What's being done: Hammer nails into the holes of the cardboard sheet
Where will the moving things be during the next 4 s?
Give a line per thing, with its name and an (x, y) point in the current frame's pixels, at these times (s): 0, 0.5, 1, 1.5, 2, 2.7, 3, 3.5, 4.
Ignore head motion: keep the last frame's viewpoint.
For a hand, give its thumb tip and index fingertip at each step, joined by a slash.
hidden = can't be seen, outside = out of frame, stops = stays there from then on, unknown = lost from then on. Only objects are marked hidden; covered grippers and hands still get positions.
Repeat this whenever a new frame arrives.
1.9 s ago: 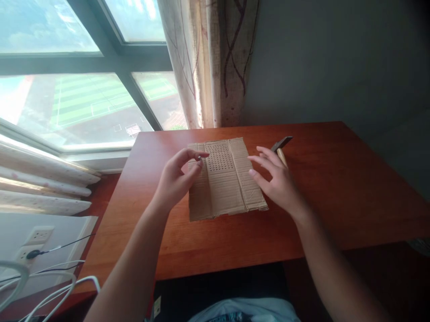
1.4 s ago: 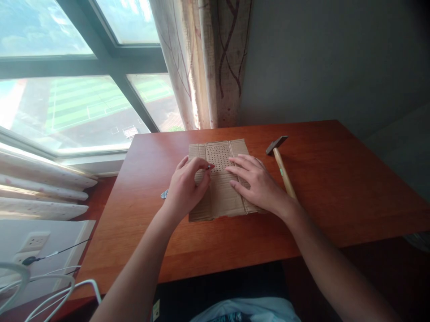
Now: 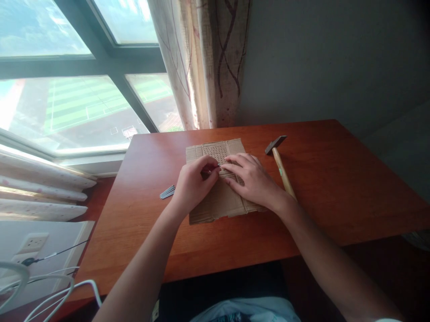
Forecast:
perforated cardboard sheet: (222, 181) (227, 193) (233, 192) stops
wooden-handled hammer: (279, 163) (279, 163) (279, 163) (279, 163) (279, 163) (290, 168) (315, 171) hidden hidden
small metal nail: (218, 171) (228, 180) (241, 176) (241, 177) stops
left hand: (219, 170)/(217, 170) (228, 182)/(226, 183) (240, 177)/(240, 177) (237, 179)/(240, 178) (237, 180)/(241, 180) (238, 182)/(241, 182) (238, 181)/(241, 180) (238, 181)/(238, 185) (237, 181)/(239, 185)
right hand: (226, 179)/(220, 168) (239, 193)/(231, 180) (274, 167)/(279, 154) (271, 173)/(279, 159) (272, 174)/(279, 159) (276, 169)/(275, 172) (289, 166)/(284, 169) (289, 191)/(303, 201) (288, 194)/(301, 202)

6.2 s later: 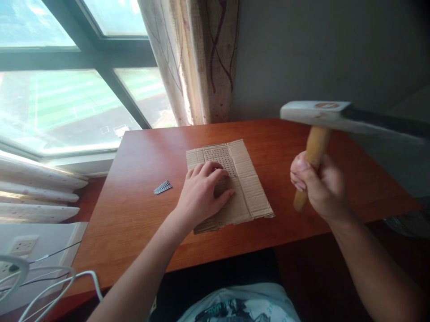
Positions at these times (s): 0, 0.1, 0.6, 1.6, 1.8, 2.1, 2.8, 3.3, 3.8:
wooden-handled hammer: (316, 150) (332, 145) (331, 156) (336, 157) (336, 157) (336, 156) (337, 155) (338, 154) (292, 158)
small metal nail: hidden hidden hidden hidden (165, 189) (188, 175) (231, 170) stops
left hand: (230, 190)/(228, 177) (230, 190)/(228, 177) (222, 184)/(222, 173) (165, 192)/(164, 196) (166, 193)/(164, 197) (187, 182)/(183, 179) (227, 174)/(230, 174) stops
right hand: (297, 162)/(301, 174) (306, 151)/(312, 171) (303, 151)/(308, 175) (306, 151)/(310, 175) (309, 151)/(310, 175) (307, 151)/(309, 175) (310, 151)/(309, 174) (314, 150)/(310, 174) (281, 165)/(291, 173)

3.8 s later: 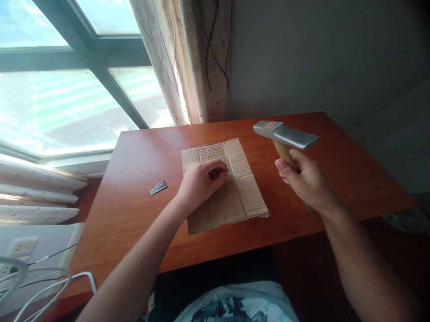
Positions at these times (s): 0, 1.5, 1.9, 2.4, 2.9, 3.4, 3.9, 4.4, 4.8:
wooden-handled hammer: (286, 157) (264, 167) (258, 171) (253, 172) (258, 170) (316, 145) (317, 154) (325, 157) (326, 157)
left hand: (223, 175)/(226, 173) (219, 183)/(220, 176) (220, 186)/(219, 177) (220, 187)/(219, 177) (220, 186)/(219, 177) (219, 186)/(219, 177) (218, 182)/(219, 175) (159, 187)/(159, 187) (160, 191)/(159, 192)
right hand: (275, 164)/(286, 173) (264, 176)/(284, 187) (257, 178)/(276, 189) (255, 180)/(270, 189) (257, 176)/(273, 185) (292, 144)/(298, 167) (292, 151)/(294, 173) (299, 152)/(300, 174) (299, 152)/(301, 174)

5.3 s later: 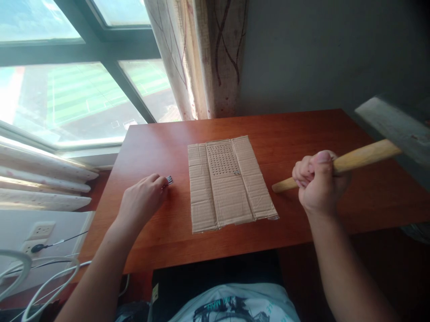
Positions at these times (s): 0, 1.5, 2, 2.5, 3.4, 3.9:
wooden-handled hammer: (351, 160) (362, 165) (361, 165) (297, 157) (264, 169) (263, 170)
small metal nail: (166, 184) (230, 170) (229, 169) (231, 171) stops
left hand: (166, 185)/(165, 189) (226, 171)/(228, 171) (226, 172)/(228, 172) (227, 173)/(229, 172) (227, 173)/(228, 176) (224, 175)/(229, 168)
right hand: (319, 152)/(319, 177) (326, 155)/(324, 179) (330, 155)/(323, 179) (283, 164)/(295, 174) (265, 178)/(287, 190) (264, 179)/(285, 192)

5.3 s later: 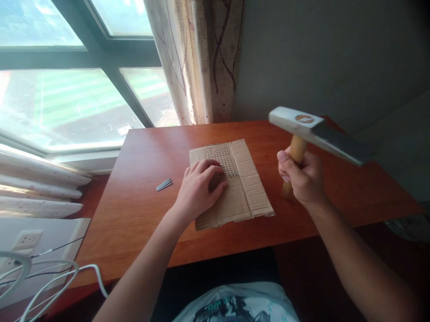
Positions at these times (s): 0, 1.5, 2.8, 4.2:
wooden-handled hammer: (297, 150) (322, 144) (323, 147) (323, 148)
small metal nail: hidden hidden (213, 167) (225, 170)
left hand: (223, 182)/(224, 174) (165, 190)/(165, 188) (216, 170)/(211, 165) (223, 172)/(225, 172)
right hand: (281, 153)/(294, 171) (300, 142)/(300, 166) stops

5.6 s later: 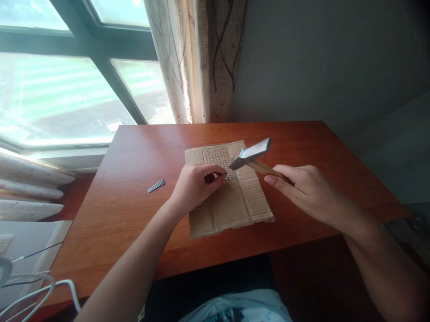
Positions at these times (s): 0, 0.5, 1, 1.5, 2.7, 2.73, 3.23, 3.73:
wooden-handled hammer: (266, 170) (265, 170) (260, 173) (262, 173) (255, 178) (255, 178) (253, 180) (326, 144)
left hand: (221, 176)/(224, 178) (221, 178)/(224, 180) (220, 178)/(224, 180) (221, 177)/(223, 179) (220, 181)/(224, 165) (220, 181)/(225, 165) (220, 181)/(225, 168) (221, 180)/(226, 172)
right hand: (266, 180)/(285, 191) (261, 178)/(286, 193) (261, 181)/(283, 196) (259, 181)/(282, 194) (254, 185)/(272, 197) (254, 185)/(272, 197) (254, 187)/(271, 198) (299, 141)/(307, 164)

